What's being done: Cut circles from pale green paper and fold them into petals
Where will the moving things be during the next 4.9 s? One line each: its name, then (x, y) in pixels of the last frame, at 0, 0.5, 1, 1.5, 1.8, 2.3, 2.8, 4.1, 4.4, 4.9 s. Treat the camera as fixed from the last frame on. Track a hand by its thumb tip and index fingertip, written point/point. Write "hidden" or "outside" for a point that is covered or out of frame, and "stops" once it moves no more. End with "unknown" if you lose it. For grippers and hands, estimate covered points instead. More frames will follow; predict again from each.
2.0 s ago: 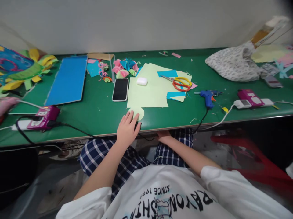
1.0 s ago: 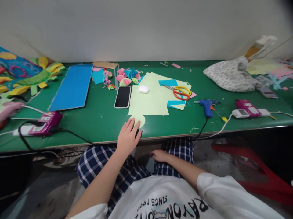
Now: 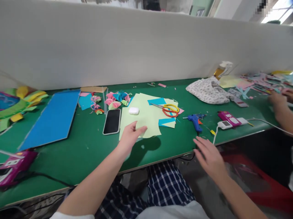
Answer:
pale green paper circle: (141, 127) (130, 122) (120, 121) (121, 118) (120, 119) (123, 120) stops
left hand: (148, 126)/(147, 124) (136, 122)/(136, 119) (121, 119)/(128, 118) (122, 119)/(116, 111) (124, 121)/(112, 109) (126, 120)/(110, 108) (124, 120)/(112, 109) (124, 120)/(117, 112) (126, 121)/(122, 115) (125, 121)/(123, 120)
right hand: (197, 153)/(194, 144) (167, 134)/(160, 129) (124, 123)/(128, 126) (125, 120)/(127, 111) (125, 121)/(125, 115) (129, 119)/(129, 120) (128, 118)/(129, 120) (129, 118)/(128, 119) (129, 120)/(130, 119) (131, 119)/(131, 119)

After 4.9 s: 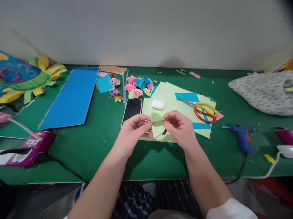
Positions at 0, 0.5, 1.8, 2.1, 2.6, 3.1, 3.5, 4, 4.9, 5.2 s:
left hand: (154, 123)/(151, 121) (153, 127)/(157, 125) (158, 126)/(157, 120) (155, 125)/(155, 122) (155, 126)/(154, 121) (154, 123)/(152, 121) (152, 121)/(151, 120) (152, 120)/(151, 120) (148, 122)/(146, 125) (149, 123)/(147, 126)
right hand: (162, 121)/(162, 120) (162, 119)/(165, 120) (159, 124)/(162, 113) (159, 126)/(161, 116) (164, 122)/(165, 112) (162, 124)/(164, 114) (164, 121)/(163, 112) (155, 122)/(155, 122) (156, 123)/(155, 123) (156, 123)/(157, 122)

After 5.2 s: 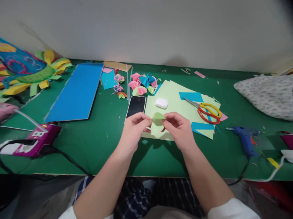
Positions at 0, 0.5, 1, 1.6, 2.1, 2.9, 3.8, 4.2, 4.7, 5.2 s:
left hand: (154, 120)/(151, 123) (153, 123)/(159, 124) (156, 122)/(157, 119) (159, 121)/(156, 110) (161, 122)/(155, 114) (158, 121)/(154, 111) (156, 117)/(151, 110) (157, 117)/(152, 111) (157, 120)/(151, 113) (158, 122)/(152, 115)
right hand: (161, 121)/(162, 120) (162, 119)/(163, 120) (163, 122)/(161, 120) (161, 123)/(161, 123) (163, 122)/(169, 121) (162, 123)/(169, 116) (164, 123)/(167, 121) (162, 124)/(167, 125) stops

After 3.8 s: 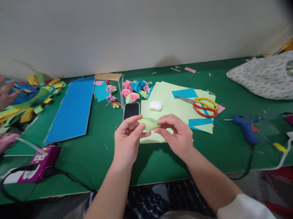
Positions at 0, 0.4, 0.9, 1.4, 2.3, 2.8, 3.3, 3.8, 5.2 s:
left hand: (145, 124)/(140, 118) (146, 123)/(142, 118) (147, 127)/(141, 121) (148, 128)/(142, 122) (149, 130)/(137, 117) (148, 130)/(125, 109) (150, 131)/(129, 108) (153, 130)/(135, 108) (149, 128)/(147, 118)
right hand: (154, 129)/(156, 126) (153, 129)/(157, 130) (153, 129)/(159, 128) (153, 130)/(158, 129) (151, 131)/(158, 132) (152, 131)/(158, 126) (152, 129)/(153, 133) (155, 127)/(155, 128) (152, 126)/(154, 127)

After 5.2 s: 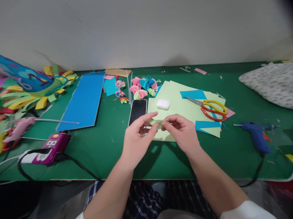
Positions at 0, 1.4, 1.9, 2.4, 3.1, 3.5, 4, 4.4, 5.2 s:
pale green paper circle: (157, 123) (157, 122) (159, 118) (165, 114) (170, 111) (168, 112) (176, 109) (173, 108) (169, 110)
blue folded paper butterfly: (146, 83) (146, 83) (146, 83) (146, 83) (142, 77) (157, 106) (159, 106) (163, 108) (159, 113)
left hand: (158, 125)/(157, 114) (155, 123)/(153, 109) unknown
right hand: (161, 123)/(163, 124) (159, 123)/(159, 115) (164, 118)/(163, 113) (168, 113)/(167, 111) (174, 110)/(174, 107) (173, 114)/(174, 111) (178, 112)/(182, 109) (178, 111)/(180, 111) (173, 111)/(175, 108)

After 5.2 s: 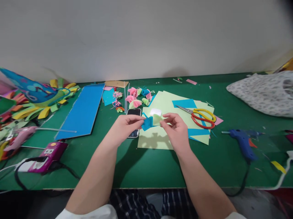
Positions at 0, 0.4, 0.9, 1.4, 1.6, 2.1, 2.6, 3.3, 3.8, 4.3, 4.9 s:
pale green paper circle: (157, 120) (160, 118) (151, 123) (149, 128) (150, 129) (152, 126) (147, 125) (149, 128) (151, 130) (145, 127) (150, 123)
blue folded paper butterfly: (147, 123) (144, 102) (145, 105) stops
left hand: (145, 122)/(146, 122) (142, 103)/(142, 103) (152, 127)/(151, 128) (151, 127)/(148, 130) (150, 126)/(147, 129) (153, 131)/(153, 124) (147, 125)/(143, 119) (151, 129)/(146, 120) (151, 129)/(146, 119) (147, 127)/(144, 120) (157, 131)/(143, 112)
right hand: (161, 121)/(163, 117) (163, 118)/(166, 115) (158, 123)/(159, 121) (152, 128)/(154, 131) (152, 128)/(154, 130) (150, 128)/(153, 121) (146, 134)/(151, 119) (151, 126)/(153, 128) (152, 124)/(154, 129) unknown

